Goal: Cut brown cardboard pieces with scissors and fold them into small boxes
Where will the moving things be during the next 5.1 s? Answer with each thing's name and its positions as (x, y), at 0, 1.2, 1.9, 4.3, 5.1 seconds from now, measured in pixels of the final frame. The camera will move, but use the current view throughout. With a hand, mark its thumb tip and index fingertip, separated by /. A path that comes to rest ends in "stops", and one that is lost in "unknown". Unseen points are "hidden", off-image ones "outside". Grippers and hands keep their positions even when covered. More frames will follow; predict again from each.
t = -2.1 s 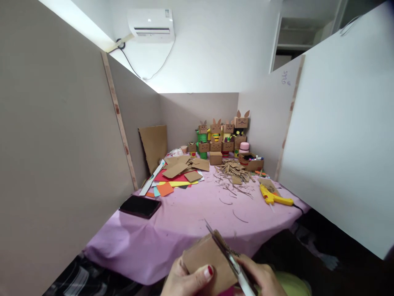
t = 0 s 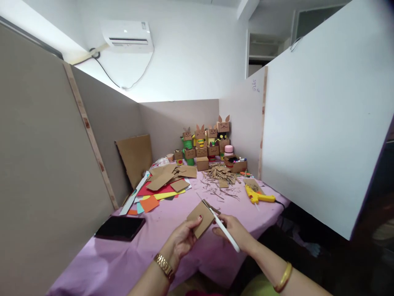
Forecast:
white-handled scissors: (219, 222) (225, 212) stops
stack of brown cardboard squares: (200, 219) (197, 235) (204, 244) (181, 250) (191, 256)
left hand: (205, 219)/(205, 215) (200, 239)/(206, 224) (202, 254)/(204, 232) (179, 239)/(184, 238) (193, 247)/(198, 251)
right hand: (212, 229)/(212, 227) (221, 209)/(221, 208) (205, 243)/(215, 246) (209, 250)/(207, 253) (205, 262)/(215, 281)

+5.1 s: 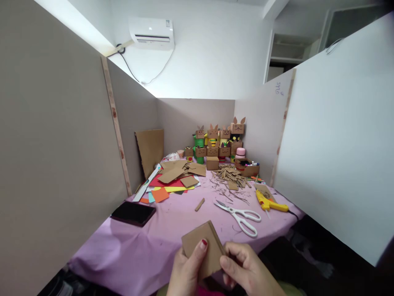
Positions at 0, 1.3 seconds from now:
white-handled scissors: (236, 215) (235, 223)
stack of brown cardboard squares: (204, 248) (192, 239)
left hand: (206, 239)/(209, 245) (196, 232)/(194, 229)
right hand: (219, 256)/(226, 276) (238, 232)/(234, 227)

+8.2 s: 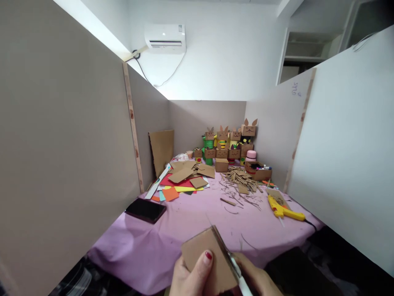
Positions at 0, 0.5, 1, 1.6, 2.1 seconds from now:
white-handled scissors: hidden hidden (231, 255) (237, 235) (240, 232)
stack of brown cardboard squares: hidden (207, 260) (214, 237) (219, 219) (221, 216)

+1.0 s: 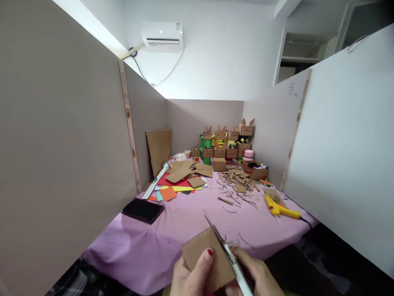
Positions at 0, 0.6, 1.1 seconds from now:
white-handled scissors: (229, 253) (235, 233) (237, 230)
stack of brown cardboard squares: (212, 236) (217, 218) (219, 215)
right hand: (225, 293)/(220, 260) (228, 240)/(225, 232) (225, 230)/(224, 221)

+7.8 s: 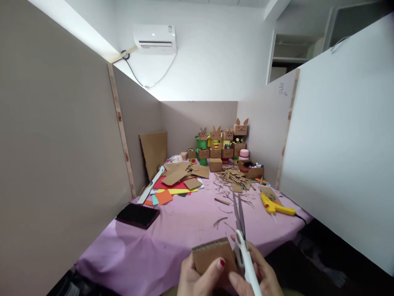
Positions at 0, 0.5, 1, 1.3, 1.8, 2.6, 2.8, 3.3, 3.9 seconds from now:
white-handled scissors: (242, 243) (241, 246) (241, 249) (229, 245) (231, 215) stops
stack of brown cardboard squares: (214, 261) (223, 261) (224, 262) (216, 262) (207, 225) (207, 222) (206, 222) (207, 221) (203, 219)
left hand: (222, 259)/(222, 254) (225, 283)/(208, 229) (228, 295)/(219, 241) (213, 251)/(216, 253) (201, 222)/(202, 219) (201, 214)/(203, 215) (200, 214)/(203, 216) (200, 214)/(202, 215) (207, 220)/(201, 215)

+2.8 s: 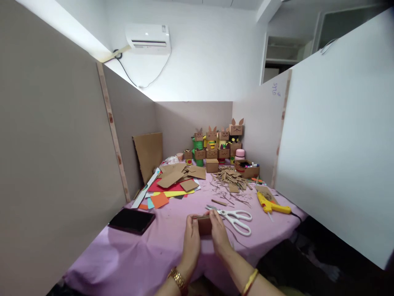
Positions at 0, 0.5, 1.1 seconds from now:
left hand: (197, 217)/(201, 219) (197, 217)/(199, 218) (205, 223)/(199, 218)

